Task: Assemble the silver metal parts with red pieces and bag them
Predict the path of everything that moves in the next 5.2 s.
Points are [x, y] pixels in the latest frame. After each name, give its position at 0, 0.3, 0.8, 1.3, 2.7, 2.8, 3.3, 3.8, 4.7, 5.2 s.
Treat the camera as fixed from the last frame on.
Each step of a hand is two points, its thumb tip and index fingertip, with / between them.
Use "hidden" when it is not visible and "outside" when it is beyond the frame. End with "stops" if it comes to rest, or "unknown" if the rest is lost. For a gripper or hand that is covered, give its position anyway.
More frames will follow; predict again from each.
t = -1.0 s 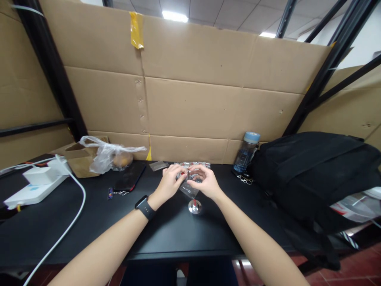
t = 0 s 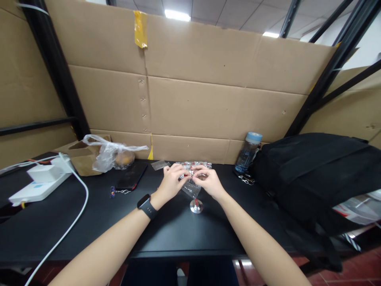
silver metal disc with red piece: [196, 207] [196, 207] [196, 207] [196, 207] [193, 176] [193, 176] [192, 176] [193, 176] [201, 177] [206, 185]
silver metal disc: [192, 173] [192, 175] [188, 181] [187, 185] [189, 176] [189, 177] [190, 177] [191, 176] [200, 177] [204, 185]
small clear plastic bag: [192, 189] [192, 189] [192, 189] [192, 189] [192, 189] [192, 189] [192, 189] [192, 189] [199, 192] [195, 187]
small red piece: [189, 175] [189, 174] [189, 182] [189, 186] [186, 175] [186, 175] hidden hidden hidden hidden
left hand: [190, 176]/[190, 179] [191, 182]/[195, 173] [188, 189]/[190, 179] [191, 187]/[191, 185] [190, 175]/[191, 177] [190, 175]/[191, 177] [189, 176]/[190, 179] [189, 177]/[190, 179] [192, 201]/[198, 197] [190, 202]/[199, 196]
right hand: [192, 179]/[192, 179] [195, 178]/[195, 179] [194, 183]/[194, 182] [193, 184]/[194, 184] [195, 177]/[195, 176] [195, 177]/[194, 176] [193, 177]/[189, 171] [194, 175]/[191, 170] [200, 184]/[198, 173] [203, 197]/[203, 188]

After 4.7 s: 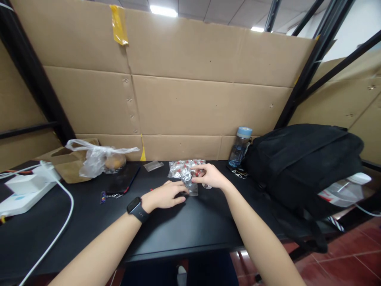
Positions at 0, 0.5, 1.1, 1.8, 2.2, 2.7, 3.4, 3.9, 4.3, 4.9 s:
silver metal disc with red piece: [194, 175] [199, 182] [193, 181] [189, 181] [189, 181] [187, 182] [186, 177] [187, 179] [188, 189] [186, 182]
silver metal disc: [193, 175] [198, 182] [192, 181] hidden hidden hidden hidden hidden hidden hidden
small clear plastic bag: [191, 190] [188, 185] [187, 188] [186, 187] [186, 188] [187, 188] [185, 178] [187, 180] [188, 189] [187, 182]
left hand: [186, 199]/[192, 194] [184, 200]/[193, 193] [183, 203]/[192, 194] [180, 203]/[191, 195] [178, 203]/[190, 196] [175, 198]/[184, 189] [182, 182]/[179, 179] [181, 182]/[177, 173] [182, 192]/[184, 189] [180, 181]/[179, 187]
right hand: [193, 181]/[191, 171] [196, 194]/[196, 185] [192, 191]/[190, 185] [186, 188]/[188, 178] [187, 185]/[188, 176] [189, 189]/[186, 179] [192, 181]/[194, 181] [194, 181]/[197, 172] [196, 192]/[191, 188] [193, 183]/[190, 182]

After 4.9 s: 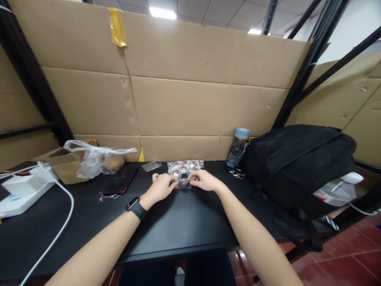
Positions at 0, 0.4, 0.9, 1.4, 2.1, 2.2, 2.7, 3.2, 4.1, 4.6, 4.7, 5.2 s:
silver metal disc: hidden hidden hidden [203, 183] [202, 180] [202, 178] [194, 179] [182, 173] [178, 174] [179, 175] [178, 175] [178, 187]
small red piece: hidden hidden [152, 194] [152, 194] [156, 192] [155, 191] [161, 187] [172, 175] [174, 174] [175, 175] [176, 175] [180, 185]
left hand: [178, 182]/[177, 188] [177, 183]/[177, 187] [159, 173]/[159, 173] [159, 176]/[159, 174] [154, 190]/[155, 193] [155, 187]/[155, 192] [158, 187]/[159, 188] [176, 177]/[175, 175] [176, 175]/[179, 176] [178, 175]/[179, 176] [176, 171]/[179, 168] [170, 176]/[174, 175]
right hand: [191, 184]/[188, 183] [189, 185]/[186, 180] [196, 178]/[193, 174] [204, 192]/[203, 182] [204, 186]/[200, 179] [203, 184]/[199, 176] [196, 187]/[190, 179] [185, 181]/[184, 169] [178, 181]/[181, 174] [181, 175]/[181, 177] [181, 175]/[182, 178] [183, 183]/[183, 185]

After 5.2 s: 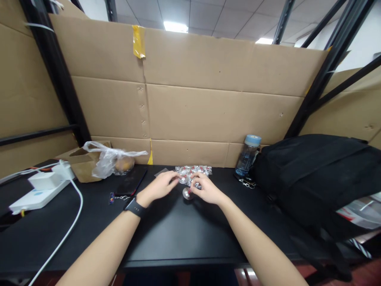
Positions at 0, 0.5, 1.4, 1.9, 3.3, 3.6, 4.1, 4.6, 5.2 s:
silver metal disc: [187, 193] [190, 200] [190, 200] [190, 200] [190, 200] [190, 200] [189, 202] [191, 179] [189, 181]
silver metal disc: hidden [213, 193] [212, 194] [204, 186] [189, 181] [186, 184] [182, 192] [184, 180] [187, 181]
small red piece: [188, 191] [191, 197] [191, 197] [191, 197] [191, 197] [192, 193] [193, 186] [195, 178] hidden
small red piece: hidden [170, 194] [182, 183] [182, 181] [186, 181] [186, 185] [180, 188] [180, 178] hidden
left hand: [179, 182]/[183, 180] [168, 193]/[169, 194] [186, 184]/[185, 184] [185, 181]/[184, 182] [186, 179]/[188, 179] [188, 189]/[191, 182] [182, 189]/[183, 191] [181, 180]/[182, 181] [186, 181]/[188, 181]
right hand: [191, 190]/[192, 191] [215, 203]/[208, 188] [217, 204]/[204, 191] [207, 195]/[199, 185] [190, 181]/[189, 184] [190, 184]/[190, 187] [190, 201]/[189, 193] [193, 179]/[193, 181] [191, 182]/[189, 174]

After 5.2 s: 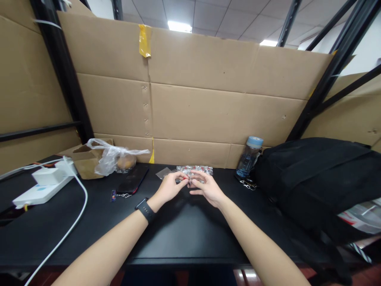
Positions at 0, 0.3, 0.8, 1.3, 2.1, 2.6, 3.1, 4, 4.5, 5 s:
small clear plastic bag: [163, 172] [163, 172] [169, 172] [181, 175] [187, 188] [191, 195] [190, 197] [188, 198] [189, 191] [189, 191]
silver metal disc: [191, 180] [192, 182] [201, 176] [207, 170] [203, 186] [201, 193] [196, 193] [190, 190] stops
silver metal disc: [189, 180] [189, 182] [199, 176] [205, 170] [202, 186] [201, 193] hidden hidden hidden hidden
left hand: [188, 180]/[190, 181] [188, 181]/[189, 182] [171, 176]/[167, 170] [175, 177]/[178, 178] [182, 199]/[190, 196] [183, 205]/[195, 204] [182, 207]/[196, 208] [176, 200]/[184, 188] [182, 194]/[181, 195] [180, 190]/[183, 180]
right hand: [194, 181]/[191, 174] [190, 188]/[189, 174] [195, 182]/[196, 168] [203, 175]/[203, 164] [198, 194]/[197, 187] [199, 204]/[199, 196] [196, 202]/[196, 194] [192, 195]/[192, 188] [196, 196]/[196, 197] [198, 194]/[194, 184]

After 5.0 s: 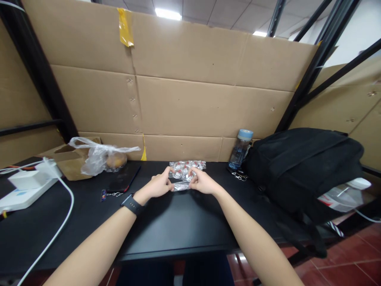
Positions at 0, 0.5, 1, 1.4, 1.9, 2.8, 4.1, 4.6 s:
left hand: [172, 185]/[175, 175] [177, 190]/[176, 187] [174, 183]/[173, 186] [175, 185]/[171, 189] [176, 186]/[177, 180] [169, 187]/[163, 171] unknown
right hand: [191, 187]/[187, 178] [186, 190]/[184, 186] [186, 182]/[186, 186] [187, 187]/[185, 180] [190, 185]/[188, 178] [206, 176]/[207, 172] [207, 183]/[204, 176] [206, 184]/[204, 176]

